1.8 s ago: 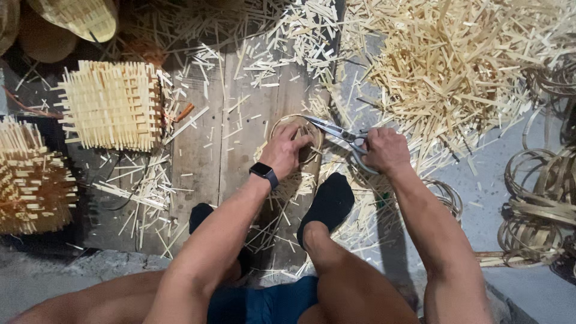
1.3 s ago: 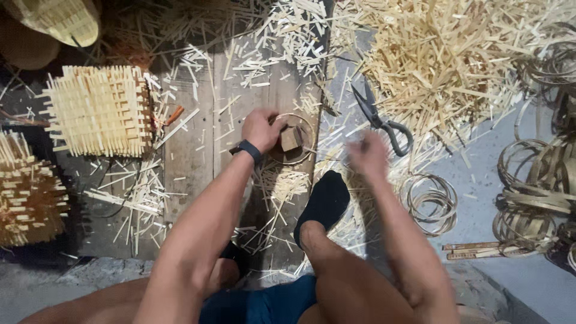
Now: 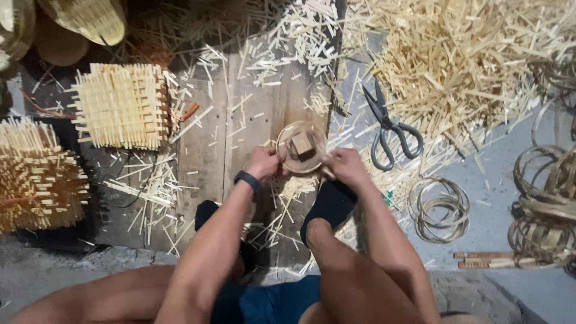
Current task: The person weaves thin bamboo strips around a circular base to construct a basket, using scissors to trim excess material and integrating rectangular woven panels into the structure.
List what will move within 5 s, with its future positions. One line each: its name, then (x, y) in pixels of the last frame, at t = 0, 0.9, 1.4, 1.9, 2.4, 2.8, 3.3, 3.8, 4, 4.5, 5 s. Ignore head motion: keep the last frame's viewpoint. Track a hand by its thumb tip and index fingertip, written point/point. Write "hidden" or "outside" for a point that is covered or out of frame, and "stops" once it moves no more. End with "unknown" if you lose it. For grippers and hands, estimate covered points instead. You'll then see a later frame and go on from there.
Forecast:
round wooden mold with block handle: (301, 147) (308, 146) (305, 149) (293, 127) (288, 128) (288, 128) hidden hidden hidden hidden hidden
small round bamboo basket: (301, 149) (269, 141) hidden hidden hidden hidden hidden hidden hidden hidden hidden
woven bamboo panel: (120, 105) (120, 105) (120, 105) (120, 105) (116, 94) (131, 83) (285, 126) (290, 129) (297, 126) (315, 125) (315, 125)
thin bamboo ring: hidden hidden hidden hidden hidden hidden hidden hidden hidden (453, 203) (382, 197)
left hand: (285, 153)/(285, 160) (267, 108)/(271, 115) (261, 83)/(256, 79) (220, 94)/(197, 85) (124, 120)/(122, 125) (131, 103)/(114, 96) (261, 128)/(252, 116) (265, 132)/(259, 124) (263, 130)/(252, 118) (241, 119)/(224, 110) (375, 94)/(366, 152)
right hand: (325, 157)/(333, 157) (323, 143)/(314, 150) (326, 146)/(309, 142) (313, 137)/(310, 140) (309, 141)/(307, 152) (320, 131)/(316, 141) (312, 132)/(318, 128) (314, 130)/(319, 123) (348, 134)/(353, 126) (460, 212)/(468, 218) (378, 168)/(377, 155)

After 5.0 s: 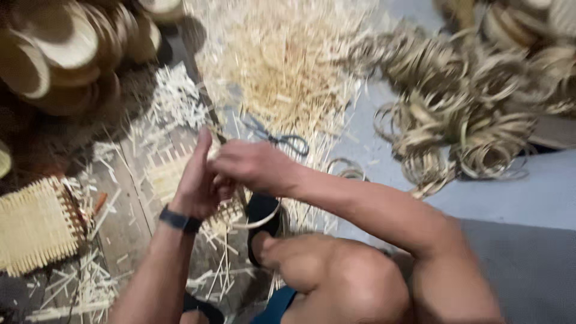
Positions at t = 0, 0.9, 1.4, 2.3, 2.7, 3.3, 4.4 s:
thin bamboo ring: (248, 196) (185, 173) (189, 184) (193, 169) stops
left hand: (200, 133)/(220, 172) (125, 150)/(142, 156) (156, 154)/(158, 171) (162, 173)/(164, 174) (171, 174)/(168, 172) (172, 172)/(168, 175) (176, 162)/(174, 158)
right hand: (229, 177)/(220, 169) (209, 127)/(197, 139) (203, 139)/(205, 162) (214, 155)/(217, 153) (210, 156)/(213, 153) (214, 156)/(215, 151) (209, 180)/(217, 192)

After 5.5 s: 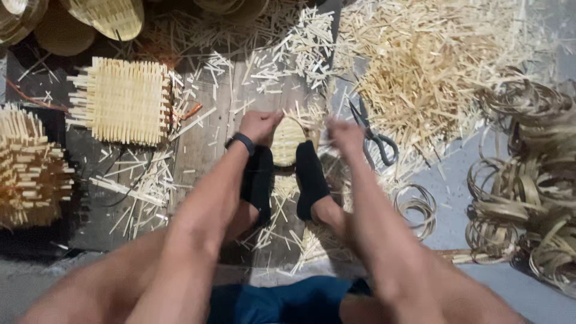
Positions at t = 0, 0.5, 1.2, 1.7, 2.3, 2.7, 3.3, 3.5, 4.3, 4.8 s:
large metal scissors: (373, 135) (371, 137) (357, 153) (326, 161) (338, 152) (335, 147) (327, 144) (331, 145) (327, 145) (327, 147)
round wooden mold with block handle: hidden (289, 146) (296, 125) (292, 137) (296, 136) (296, 138) (298, 141) (295, 139) (293, 143) (294, 145)
woven bamboo panel: (290, 140) (293, 148) (300, 124) (294, 137) (299, 135) (297, 137) (301, 140) (297, 138) (297, 142) (296, 144)
thin bamboo ring: (286, 141) (288, 146) (293, 121) (291, 136) (296, 136) (294, 137) (297, 142) (294, 140) (293, 144) (292, 145)
left hand: (281, 118)/(277, 118) (292, 167)/(305, 158) (289, 141)/(297, 118) (296, 148)/(293, 128) (297, 150)/(297, 128) (301, 146)/(294, 125) (295, 149)/(300, 134) (292, 154)/(300, 135) (288, 157)/(297, 135) (289, 155)/(292, 132)
right hand: (331, 116)/(332, 128) (385, 167)/(391, 162) (360, 174)/(366, 165) (328, 168)/(343, 166) (344, 156)/(352, 148) (344, 154)/(356, 146) (342, 151)/(354, 144) (345, 151)/(355, 146) (339, 151)/(348, 143) (340, 151)/(350, 146)

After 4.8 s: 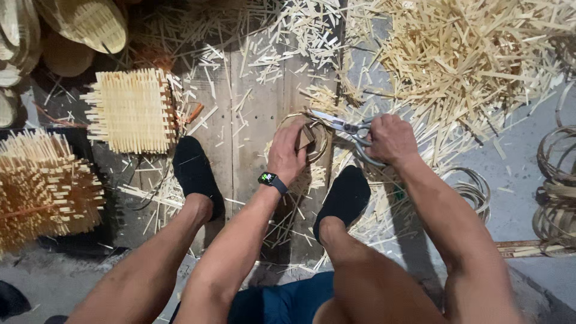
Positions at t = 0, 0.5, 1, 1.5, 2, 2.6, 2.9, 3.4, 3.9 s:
large metal scissors: (351, 131) (351, 132) (372, 129) (358, 145) (358, 142) (408, 113) stops
round wooden mold with block handle: (304, 138) (303, 139) (309, 142) (309, 140) (315, 148) (320, 154) (320, 154) (312, 147) (314, 145)
woven bamboo panel: (303, 138) (303, 139) (309, 142) (309, 140) (315, 148) (320, 154) (320, 154) (313, 149) (307, 146)
thin bamboo ring: (303, 138) (303, 139) (309, 142) (309, 140) (315, 148) (320, 154) (320, 154) (313, 149) hidden
left hand: (301, 149)/(301, 124) (312, 151)/(315, 127) (315, 157)/(319, 132) (316, 156)/(317, 130) (321, 163)/(323, 138) (305, 142)/(299, 136) (303, 139)/(298, 135) (296, 154)/(299, 155) (298, 131)/(304, 127)
right hand: (364, 137)/(377, 130) (359, 144)/(376, 129) (369, 143)/(391, 142) (363, 159)/(381, 143) (368, 149)/(386, 148) (339, 144)/(341, 141) (337, 141)/(338, 143) (333, 152)/(333, 157) (316, 156)/(319, 153)

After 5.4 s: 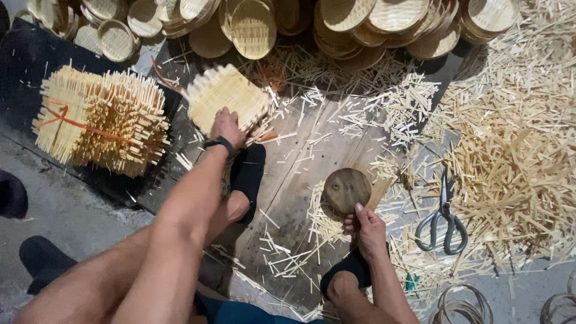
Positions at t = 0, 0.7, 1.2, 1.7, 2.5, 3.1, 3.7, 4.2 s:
woven bamboo panel: hidden hidden hidden (375, 190) (367, 193) (370, 197) (406, 231) (406, 231)
woven bamboo panel: (227, 99) (251, 80) (352, 187) (302, 148) (269, 143) stops
left hand: (240, 132)/(235, 120) (264, 108)/(261, 111) (326, 192)/(317, 173) (267, 149)/(263, 141) (327, 187)/(321, 182) (322, 182)/(316, 173) (306, 174)/(300, 159) (352, 185)/(352, 174)
right hand: (359, 207)/(351, 216) (375, 203)/(368, 205) (365, 208)/(370, 215) (364, 206)/(369, 211) (368, 208)/(371, 208) (362, 204)/(367, 209) outside outside

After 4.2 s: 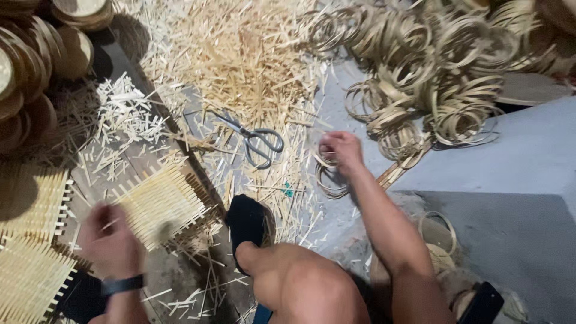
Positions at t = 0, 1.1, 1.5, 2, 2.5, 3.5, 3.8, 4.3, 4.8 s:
thin bamboo ring: (328, 155) (233, 204) (203, 225) (171, 200) (144, 193) (163, 184) (161, 181) (167, 180) (168, 181)
left hand: (126, 211)/(113, 205) (169, 178)/(195, 159) (81, 164)/(131, 209) (83, 171)/(120, 200) (92, 167)/(100, 180) (136, 195)/(133, 192) (138, 194)/(133, 192) (145, 192)/(141, 192) (148, 193)/(140, 192)
right hand: (326, 139)/(327, 135) (188, 177)/(197, 165) (138, 210)/(148, 193) (120, 194)/(125, 181) (152, 145)/(165, 166) (177, 164)/(180, 159) (176, 165)/(179, 159) (179, 164)/(181, 158) (180, 167)/(182, 161)

